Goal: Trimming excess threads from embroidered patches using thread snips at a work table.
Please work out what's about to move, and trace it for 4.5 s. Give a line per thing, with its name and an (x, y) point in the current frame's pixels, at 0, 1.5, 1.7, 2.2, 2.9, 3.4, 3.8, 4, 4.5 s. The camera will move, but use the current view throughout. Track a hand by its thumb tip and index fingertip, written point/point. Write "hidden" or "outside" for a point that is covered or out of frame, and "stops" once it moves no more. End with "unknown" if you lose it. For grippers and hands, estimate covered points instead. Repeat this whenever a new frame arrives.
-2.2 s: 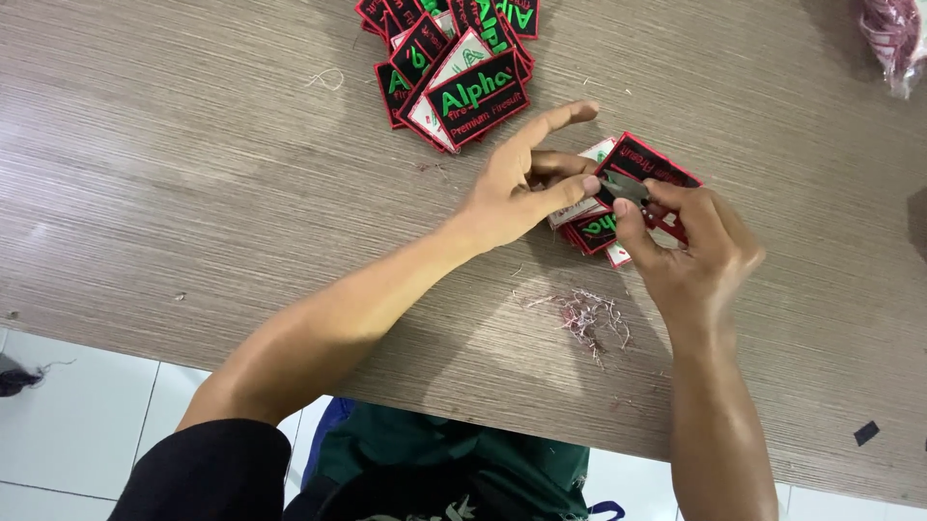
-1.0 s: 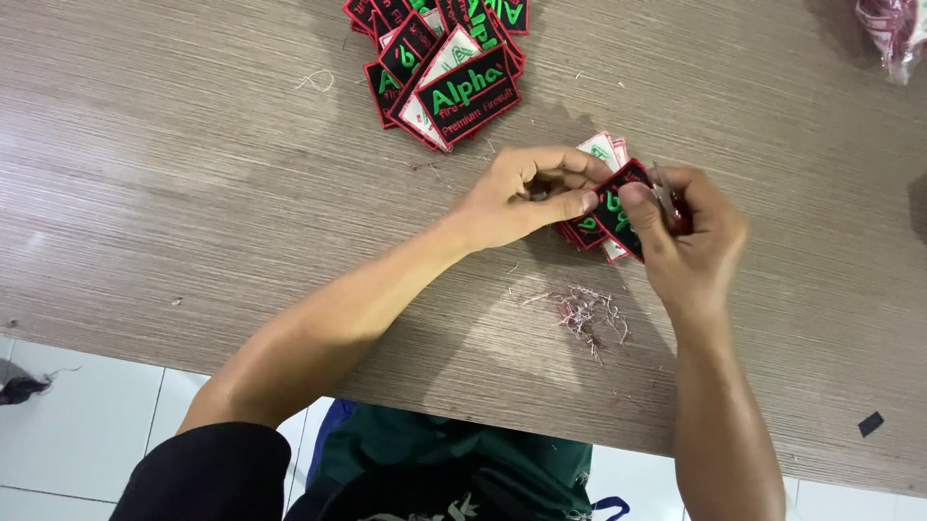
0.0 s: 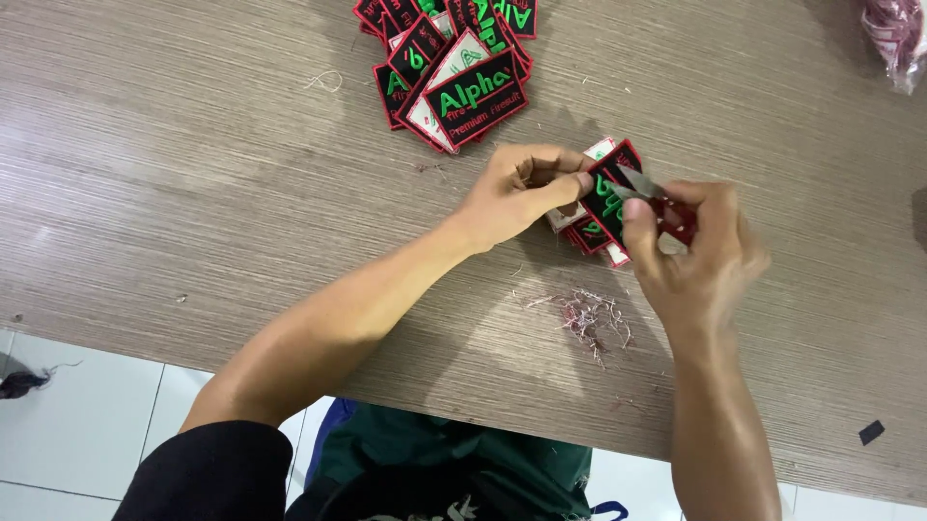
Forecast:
red-handled thread snips: (656, 203) (659, 187) (669, 196) (666, 199) (679, 180) (671, 207) (683, 204) (685, 202) (660, 205)
embroidered Alpha patch: (617, 195) (602, 210) (596, 219) (598, 225) (600, 221) (613, 202) (623, 195) (628, 190) (617, 202)
left hand: (589, 183)/(600, 182) (594, 172)/(606, 154) (594, 180)/(615, 162) (598, 188)/(625, 165) (598, 185)/(625, 164) (581, 146)/(595, 138) (591, 159)/(591, 128) (553, 127)/(578, 99) (594, 183)/(585, 106)
right hand: (642, 193)/(672, 195) (667, 186)/(651, 189) (646, 188)/(666, 188) (647, 193)/(664, 198) (678, 192)/(681, 194) (635, 196)/(636, 215) (644, 188)/(644, 210) (650, 187)/(655, 221) (634, 197)/(674, 192)

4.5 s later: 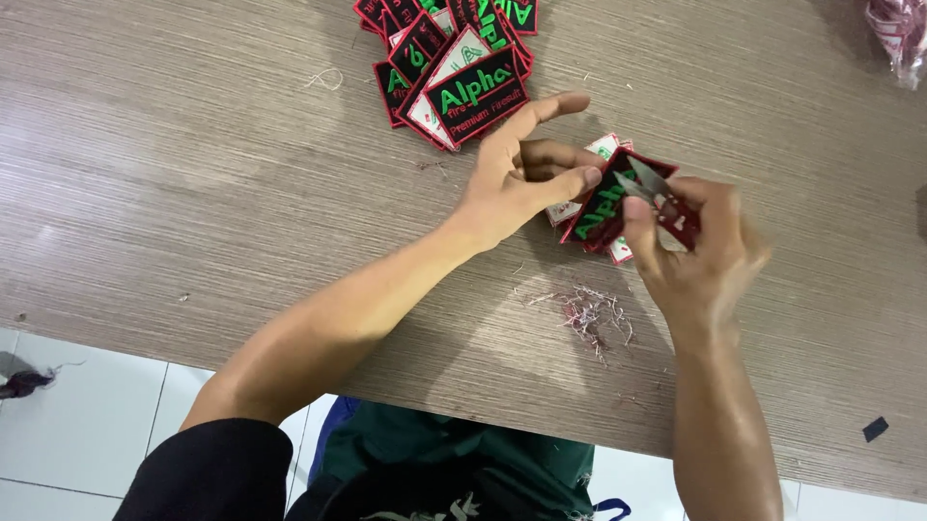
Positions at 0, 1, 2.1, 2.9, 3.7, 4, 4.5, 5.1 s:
red-handled thread snips: (662, 203) (650, 210) (689, 201) (746, 186) (746, 186) (742, 185) (738, 184) (743, 172)
embroidered Alpha patch: (618, 200) (598, 225) (591, 216) (641, 182) (641, 171) (639, 174) (638, 174) (646, 178)
left hand: (595, 180)/(586, 103) (593, 194)/(594, 114) (593, 167)/(597, 114) (600, 205)/(618, 174) (579, 146)/(608, 149) (579, 151)/(601, 154) (588, 161)/(606, 149) (600, 200)/(605, 174)
right hand: (635, 194)/(675, 189) (622, 202)/(657, 201) (644, 185)/(642, 193) (703, 165)/(699, 184) (702, 166)/(697, 186) (700, 168)/(696, 188) (699, 167)/(696, 188) (703, 181)/(699, 174)

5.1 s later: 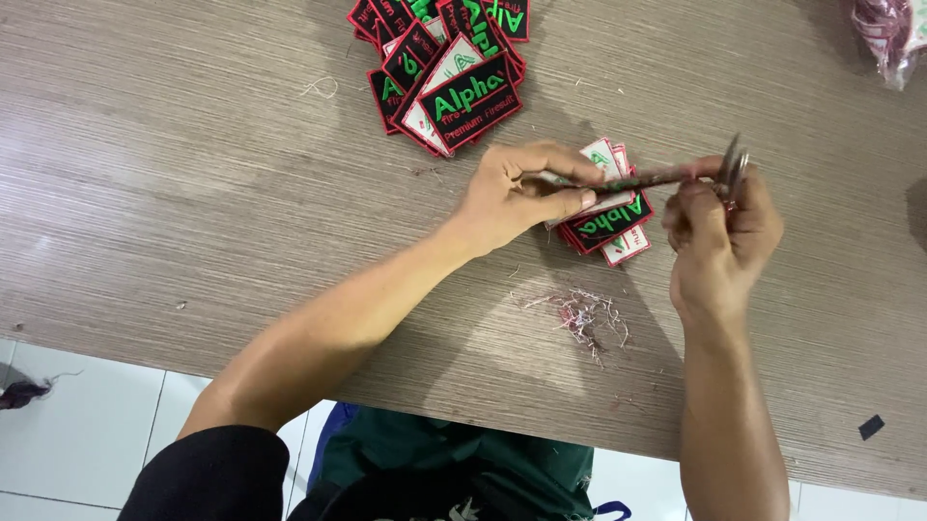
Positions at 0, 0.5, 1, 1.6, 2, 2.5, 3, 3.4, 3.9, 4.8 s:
red-handled thread snips: (733, 174) (734, 186) (724, 167) (634, 201) (661, 196) (689, 197) (657, 195) (632, 192) (662, 201) (688, 198)
embroidered Alpha patch: (637, 181) (618, 194) (582, 143) (436, 38) stops
embroidered Alpha patch: (587, 174) (587, 174) (587, 174) (612, 181) (637, 180) (655, 189) (638, 160) (640, 167) (650, 157) (614, 112)
left hand: (593, 203)/(597, 178) (588, 203)/(581, 201) (549, 129)/(552, 108) (503, 96)/(549, 142) (584, 173)/(587, 129) (580, 195)/(585, 194) (581, 169)/(583, 148) (583, 178)/(584, 154) (589, 170)/(593, 144) (562, 128)/(561, 114)
right hand: (694, 184)/(690, 176) (690, 209)/(676, 197) (694, 171)/(678, 173) (608, 197)/(638, 165) (636, 169)/(649, 169) (658, 168)/(657, 177) (634, 190)/(663, 178) (608, 193)/(638, 186) (632, 186)/(651, 182) (692, 215)/(671, 176)

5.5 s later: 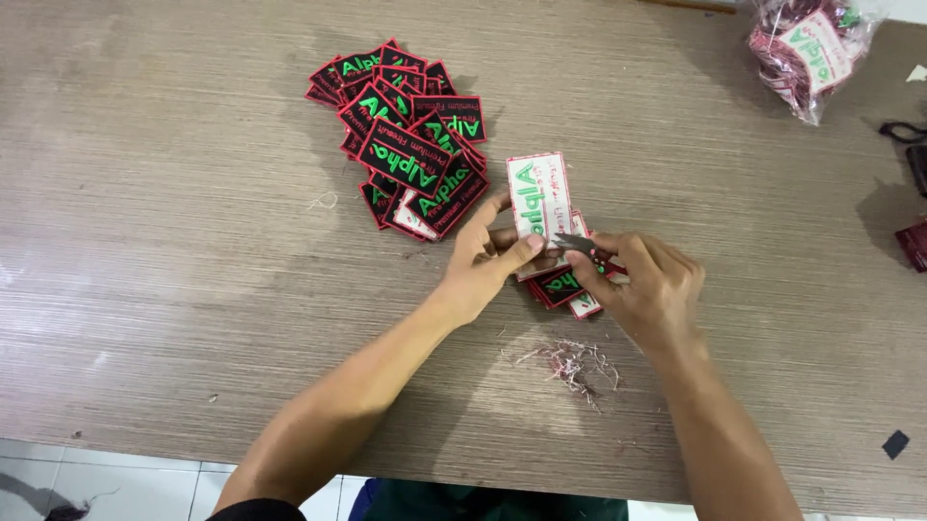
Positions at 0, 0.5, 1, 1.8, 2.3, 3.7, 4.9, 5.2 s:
red-handled thread snips: (594, 253) (599, 260) (595, 248) (597, 244) (625, 246) (597, 257) (645, 244) (680, 227)
embroidered Alpha patch: (540, 201) (539, 202) (527, 185) (539, 200) (535, 192) (535, 191) (558, 208) (558, 212)
left hand: (539, 240)/(522, 194) (548, 234)/(543, 219) (539, 220)/(542, 219) (549, 237)/(550, 218) (529, 234)/(533, 217) (536, 229)/(538, 220) (554, 247)/(556, 228) (546, 249)/(552, 231)
right hand: (577, 251)/(599, 243) (560, 251)/(566, 262) (577, 247)/(596, 240) (579, 245)/(607, 243) (605, 235)/(622, 244) (585, 255)/(604, 253) (617, 221)/(604, 240) (647, 209)/(631, 215)

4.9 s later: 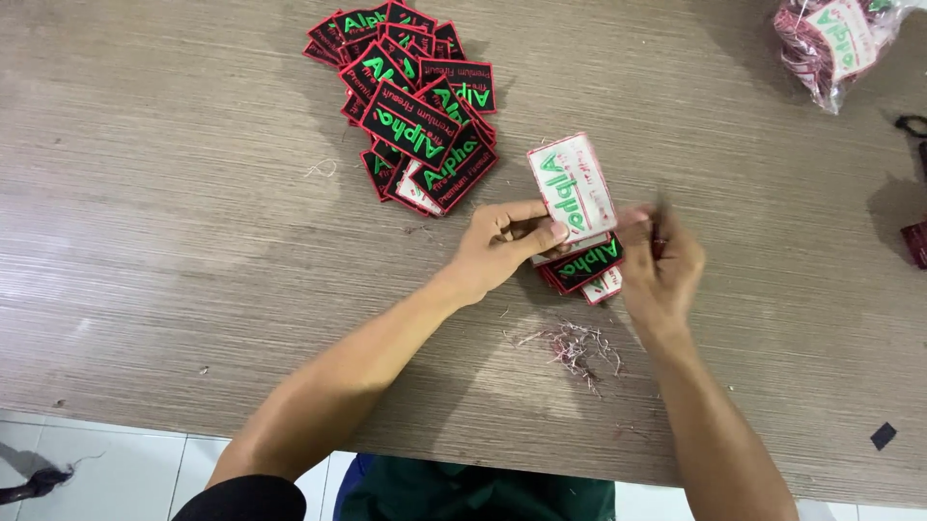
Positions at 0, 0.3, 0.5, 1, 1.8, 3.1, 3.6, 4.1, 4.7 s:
red-handled thread snips: (660, 229) (701, 213) (629, 242) (624, 266) (609, 239) (612, 249) stops
embroidered Alpha patch: (572, 187) (572, 191) (564, 196) (568, 200) (570, 189) (578, 191) (587, 202) (579, 215) (589, 210)
left hand: (566, 228)/(568, 208) (557, 229)/(564, 211) (571, 235)/(574, 219) (567, 233)/(568, 203) (550, 222)/(562, 208) (559, 220)/(571, 201) (568, 238)/(574, 210) (504, 170)/(527, 162) (512, 179)/(504, 144)
right hand: (633, 203)/(617, 223) (668, 192)/(648, 198) (575, 226)/(587, 218) (588, 248)/(582, 257) (593, 235)/(617, 227) (590, 240)/(614, 240) (588, 230)/(597, 238) (580, 243)/(585, 256) (588, 239)/(598, 248)

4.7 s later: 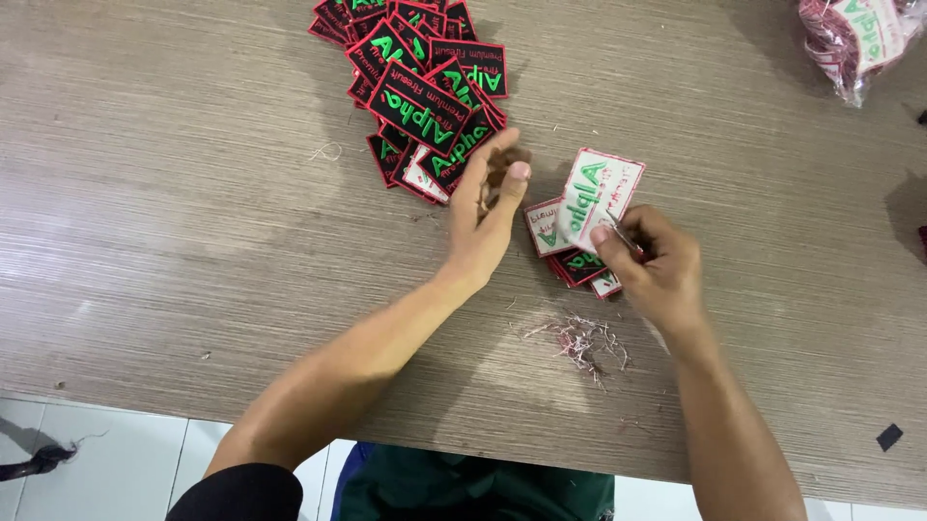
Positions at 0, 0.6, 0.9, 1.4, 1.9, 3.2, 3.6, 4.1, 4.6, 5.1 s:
red-handled thread snips: (626, 237) (579, 271) (609, 231) (644, 224) (655, 226) hidden (655, 220) (676, 219) (676, 219) (605, 242)
embroidered Alpha patch: (600, 201) (572, 208) (558, 214) (571, 251) (572, 257) (569, 242) (591, 225) (601, 218) (603, 219) (550, 223)
left hand: (523, 167)/(515, 130) (561, 206)/(566, 197) (560, 203)/(558, 201) (568, 233)/(562, 239) (568, 239)/(570, 242) (567, 224)/(563, 225) (566, 202)/(569, 212) (519, 161)/(564, 181) (535, 171)/(553, 186) (566, 197)/(553, 164)
right hand: (598, 231)/(607, 240) (591, 238)/(587, 242) (590, 232)/(614, 224) (596, 222)/(598, 213) (610, 203)/(606, 211) (607, 216)/(607, 261) (605, 208)/(607, 222) (619, 198)/(620, 217) (619, 199)/(621, 216) (571, 232)/(575, 248)

